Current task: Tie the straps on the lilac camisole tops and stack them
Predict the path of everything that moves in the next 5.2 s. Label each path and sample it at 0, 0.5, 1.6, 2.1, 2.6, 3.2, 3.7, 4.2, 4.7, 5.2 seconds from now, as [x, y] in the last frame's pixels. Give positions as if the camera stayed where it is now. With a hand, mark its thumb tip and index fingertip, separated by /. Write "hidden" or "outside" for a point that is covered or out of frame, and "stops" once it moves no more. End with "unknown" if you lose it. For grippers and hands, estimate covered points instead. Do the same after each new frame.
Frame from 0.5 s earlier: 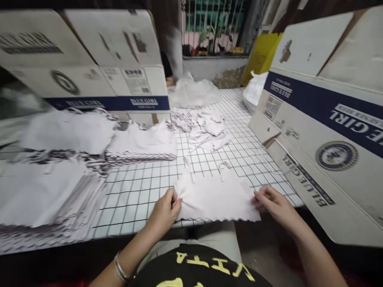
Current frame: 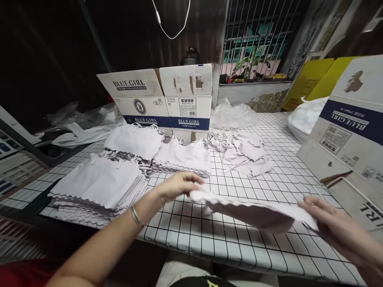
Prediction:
lilac camisole top: [254, 212] [189, 148] [140, 145] [143, 145] [139, 144] [141, 144] [142, 141] [143, 141] [134, 139] [134, 139]
left hand: [203, 191]/[205, 185] [169, 140]/[170, 138] [121, 130]/[117, 128] unknown
right hand: [298, 202]/[303, 206] [209, 146]/[214, 145] [159, 142]/[164, 142] [160, 140]/[165, 139] [147, 141]/[148, 135] [143, 157]/[141, 150] [152, 142]/[148, 141] [148, 139]/[147, 133] [212, 144]/[214, 132] [255, 171]/[254, 169]

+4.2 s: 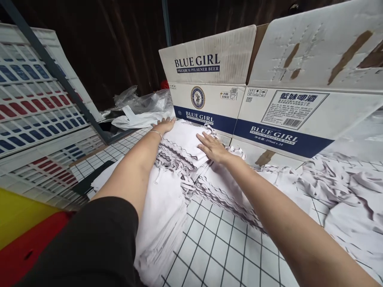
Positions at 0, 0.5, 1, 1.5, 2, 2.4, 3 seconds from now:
lilac camisole top: [186, 137] [177, 133] stops
left hand: [176, 117]/[171, 116] [241, 170]/[236, 153] outside/[363, 247] outside [371, 212]/[374, 213] outside outside
right hand: [198, 145]/[197, 135] [367, 222]/[381, 190] outside outside outside outside unknown

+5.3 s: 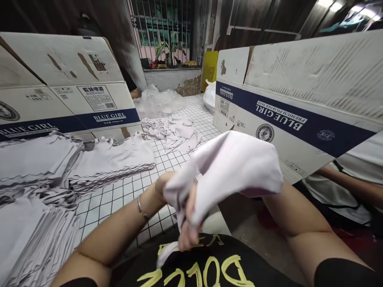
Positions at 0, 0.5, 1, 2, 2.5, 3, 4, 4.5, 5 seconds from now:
lilac camisole top: [227, 167] [203, 196] [197, 152] [201, 177] [202, 123] [194, 172] [187, 116] [196, 182] [193, 185]
left hand: [184, 158]/[191, 167] [156, 221]/[148, 232] unknown

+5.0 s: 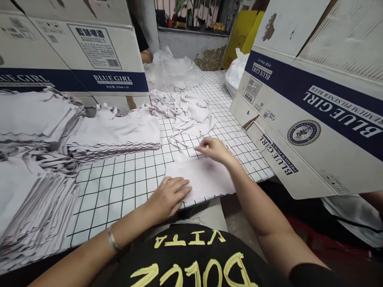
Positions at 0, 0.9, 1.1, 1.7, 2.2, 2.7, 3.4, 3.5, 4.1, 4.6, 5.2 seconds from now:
lilac camisole top: [200, 178] [197, 180] [195, 183] [197, 181] [197, 182] [195, 180] [198, 181] [198, 181] [199, 181] [197, 179] [205, 174]
left hand: [181, 199]/[191, 192] [180, 157]/[190, 161] [186, 163]/[189, 164] [186, 155]/[190, 157] [188, 155]/[190, 156] [183, 149]/[184, 151] [185, 172]/[184, 174] [185, 172]/[183, 174] [184, 174]/[183, 175] [191, 203]/[195, 186] [193, 192]/[196, 178]
right hand: [198, 151]/[204, 151] [200, 175]/[198, 165] [204, 169]/[206, 167] [190, 164]/[186, 169] [185, 170]/[183, 171] [202, 189]/[201, 190] [189, 165]/[196, 158] [185, 167]/[193, 159] [184, 171]/[191, 166] [180, 155]/[182, 154] [202, 131]/[208, 136]

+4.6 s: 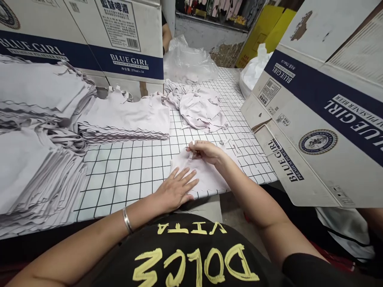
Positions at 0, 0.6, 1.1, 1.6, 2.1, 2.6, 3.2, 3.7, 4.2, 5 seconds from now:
lilac camisole top: [203, 173] [211, 170] [202, 173] [205, 172] [215, 175] [210, 177] [209, 177] stops
left hand: [194, 195]/[199, 179] [199, 185]/[202, 172] [230, 141]/[229, 142] [245, 113]/[244, 108] [250, 116]/[253, 113] [229, 154]/[232, 146] [233, 150]/[234, 154] [228, 148]/[229, 152] [230, 143]/[228, 148] [217, 165]/[213, 163]
right hand: [189, 147]/[190, 147] [213, 127]/[219, 132] [217, 169]/[220, 171] [218, 170]/[221, 171] [244, 137]/[235, 143] [246, 156]/[239, 159] [239, 154]/[236, 160] [245, 169]/[243, 169] [234, 170]/[230, 174] [240, 152]/[240, 150]

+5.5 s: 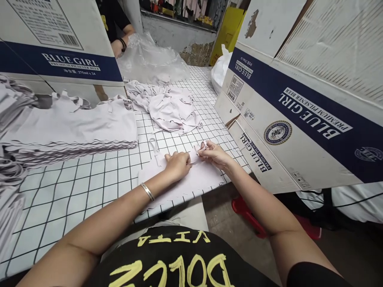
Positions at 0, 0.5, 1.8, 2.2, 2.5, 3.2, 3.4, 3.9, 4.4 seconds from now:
lilac camisole top: [181, 179] [180, 180] [181, 181] [181, 181] [181, 181] [187, 176] [179, 175] [169, 162] [86, 112]
left hand: [191, 164]/[189, 165] [193, 164]/[190, 168] [193, 166]/[190, 170] [192, 166]/[189, 170] [193, 166]/[189, 170] [176, 168]/[169, 161] [145, 190]/[135, 192] [90, 159]/[85, 156] unknown
right hand: [199, 153]/[204, 148] [191, 159]/[198, 154] [193, 162]/[199, 155] [191, 164]/[198, 158] [194, 165]/[195, 160] [201, 144]/[208, 145] [214, 170]/[222, 174] [216, 139]/[214, 145] [123, 109]/[131, 112]

